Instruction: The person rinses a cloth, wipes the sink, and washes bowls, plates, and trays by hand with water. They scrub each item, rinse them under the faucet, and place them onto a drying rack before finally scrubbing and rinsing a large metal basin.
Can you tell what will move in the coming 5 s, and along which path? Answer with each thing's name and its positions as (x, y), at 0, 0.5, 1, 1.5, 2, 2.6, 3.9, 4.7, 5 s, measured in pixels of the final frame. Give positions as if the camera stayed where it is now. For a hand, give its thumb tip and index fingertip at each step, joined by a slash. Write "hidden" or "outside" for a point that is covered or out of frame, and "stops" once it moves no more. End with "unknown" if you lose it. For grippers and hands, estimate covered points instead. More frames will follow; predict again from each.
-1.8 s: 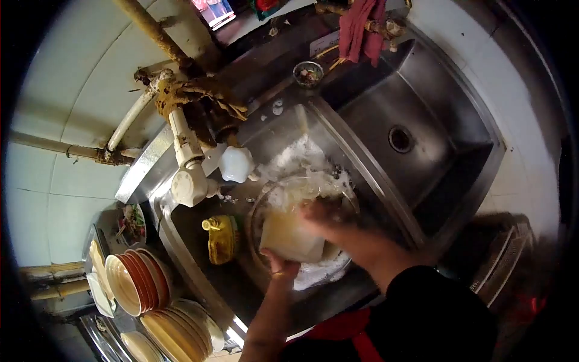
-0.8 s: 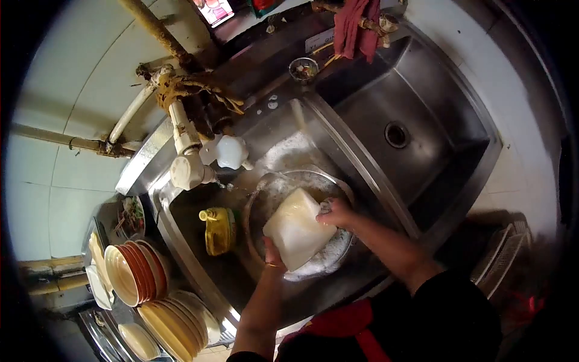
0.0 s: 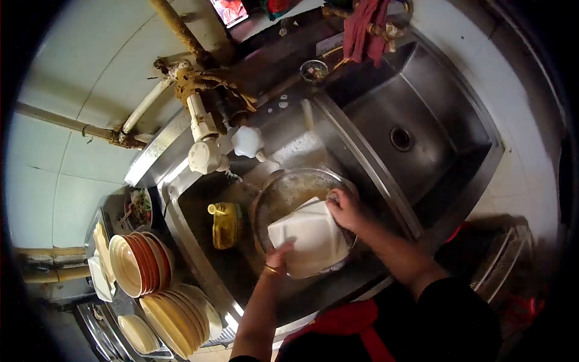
white square plate: (308, 241) (304, 235) (300, 222) (290, 227) (276, 242) (255, 222) (98, 279) stops
gray dishcloth: (333, 197) (322, 204) (322, 198) (292, 214) (299, 211) (306, 253) (355, 247) (324, 222) (330, 204)
left hand: (290, 243)/(291, 237) (288, 234)/(293, 230) (279, 229)/(300, 222) (305, 236)/(301, 229) (268, 257)/(270, 250) (242, 251)/(237, 237) (99, 290)/(100, 289) (85, 261)/(85, 238) (270, 260)/(268, 242)
right hand: (325, 206)/(325, 198) (303, 215)/(300, 207) (307, 211)/(308, 205) (291, 224)/(284, 214) (295, 212)/(289, 213) (307, 230)/(287, 229) (356, 234)/(349, 236) (317, 230)/(322, 212) (324, 215)/(325, 204)

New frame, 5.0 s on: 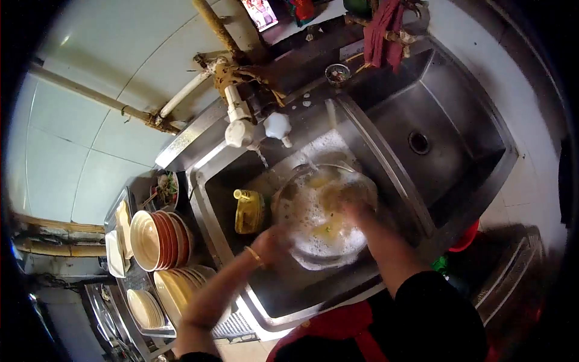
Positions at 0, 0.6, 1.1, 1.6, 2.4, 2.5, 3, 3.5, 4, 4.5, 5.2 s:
gray dishcloth: (348, 201) (333, 213) (325, 209) (321, 211) (292, 258) (292, 261) (350, 234) (352, 236) (357, 229) (353, 229) (345, 211)
white round plate: hidden (307, 225) (311, 222) (282, 215) (258, 208) (259, 208) (143, 271) (115, 263) (131, 312) (132, 295) (129, 290)
left hand: (287, 244)/(287, 228) (287, 226)/(301, 225) (292, 225)/(306, 223) (279, 236)/(278, 230) (261, 261)/(257, 253) (247, 268)/(244, 260) (130, 320)/(129, 302) (111, 318)/(113, 302) (132, 322)/(134, 320) (133, 314)/(137, 317) (280, 263)/(262, 241)
right hand: (342, 211)/(344, 201) (322, 232)/(317, 225) (316, 225)/(312, 216) (307, 216)/(311, 209) (288, 238)/(278, 238) (287, 236)/(277, 237) (347, 216)/(338, 217) (350, 218)/(341, 217) (352, 222)/(350, 218) (346, 219)/(346, 217) (346, 211)/(347, 195)

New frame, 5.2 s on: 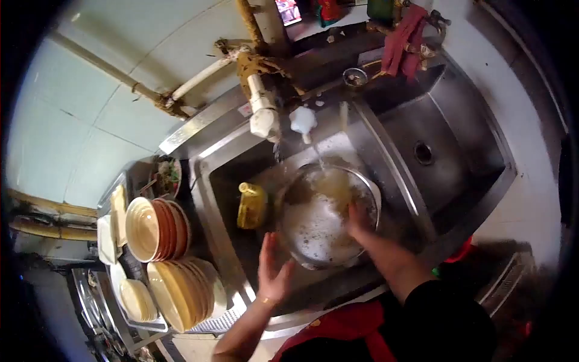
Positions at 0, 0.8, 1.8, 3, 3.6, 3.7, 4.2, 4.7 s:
gray dishcloth: (347, 214) (333, 225) (340, 216) (319, 225) (332, 221) (331, 233) (285, 216) (315, 191)
white square bowl: hidden (312, 227) (321, 223) (300, 224) (304, 231) (317, 234) (301, 204) (314, 232)
left hand: (287, 261)/(270, 238) (311, 240)/(310, 240) (328, 244)/(327, 242) (300, 243)/(299, 239) (277, 227)/(297, 219) (281, 226)/(299, 217) (266, 214)/(289, 201) (294, 235)/(310, 226)
right hand: (349, 214)/(351, 198) (317, 232)/(314, 224) (339, 222)/(339, 211) (317, 232)/(319, 217) (331, 234)/(332, 227) (336, 258)/(331, 252) (292, 242)/(284, 217) (316, 208)/(317, 186)

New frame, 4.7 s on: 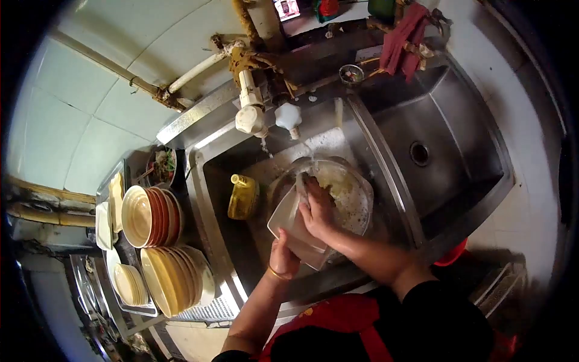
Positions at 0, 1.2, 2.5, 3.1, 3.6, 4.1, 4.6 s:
gray dishcloth: (303, 186) (300, 213) (358, 220) (346, 177) (335, 217) (322, 214) (308, 209)
white square bowl: (300, 226) (261, 202) (135, 209) (138, 214) stops
left hand: (279, 228)/(297, 220) (227, 221)/(245, 199) (140, 238)/(135, 222) (248, 224)/(242, 201) (296, 226)/(280, 216) (295, 231)/(282, 225) (286, 223)/(296, 218)
right hand: (302, 203)/(305, 182) (297, 230)/(295, 213) (355, 213)/(353, 211) (344, 185)/(344, 168) (340, 216)/(334, 206) (335, 206)/(333, 205) (304, 214)/(300, 206)

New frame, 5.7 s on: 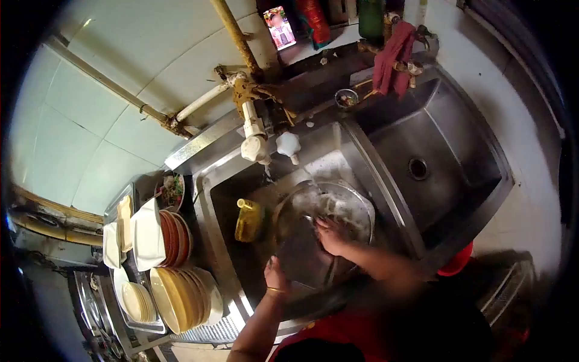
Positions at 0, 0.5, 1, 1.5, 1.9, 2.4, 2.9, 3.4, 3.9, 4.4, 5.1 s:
gray dishcloth: (321, 224) (329, 244) (320, 225) (322, 235) (327, 239) (342, 257) (346, 260) (346, 242) (351, 245) (348, 214) (316, 253)
rectangular metal tray: (305, 253) (301, 256) (310, 256) (307, 256) (295, 250) (301, 261) (302, 252) (164, 226) (138, 243) stops
left hand: (273, 255)/(283, 251) (266, 259)/(281, 256) (292, 257)/(296, 256) (283, 251)/(297, 250) (260, 246)/(278, 239) (295, 299)/(296, 295) (267, 294)/(270, 281) (174, 282)/(179, 275) (139, 252)/(146, 240) (295, 248)/(299, 247) (301, 245)/(311, 245)
right hand: (318, 235)/(317, 227) (335, 252)/(330, 247) (317, 229)/(317, 219) (317, 237)/(315, 232) (326, 236)/(324, 231) (348, 233)/(329, 241) (336, 245)/(334, 238) (335, 237)/(332, 233) (348, 236)/(345, 232) (345, 228)/(349, 208) (314, 257)/(314, 250)

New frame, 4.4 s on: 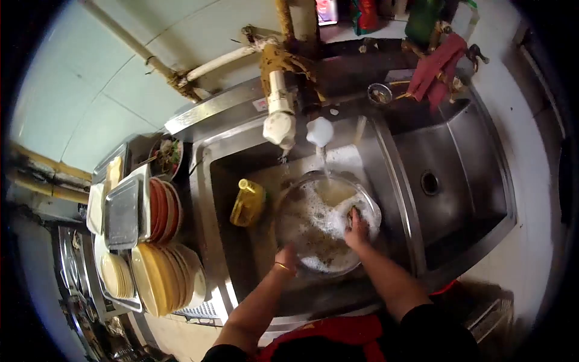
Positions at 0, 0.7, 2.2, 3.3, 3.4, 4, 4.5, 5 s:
gray dishcloth: (353, 215) (312, 250) (338, 235) (314, 260) (314, 259) (327, 250) (349, 219) (310, 265)
red spoon: hidden hidden hidden (292, 223) (297, 222) (131, 224) (142, 278) (136, 261)
left hand: (292, 241)/(296, 240) (298, 238)/(308, 239) (318, 251)/(319, 250) (303, 236)/(311, 237) (304, 235)/(311, 234) (129, 246)/(130, 242) (136, 280)/(131, 271) (301, 257)/(298, 247)
right hand: (347, 229)/(356, 209) (309, 254)/(311, 246) (325, 242)/(328, 241) (307, 243)/(303, 246) (309, 244)/(302, 246) (321, 250)/(323, 248) (346, 233)/(350, 218) (311, 278)/(307, 268)

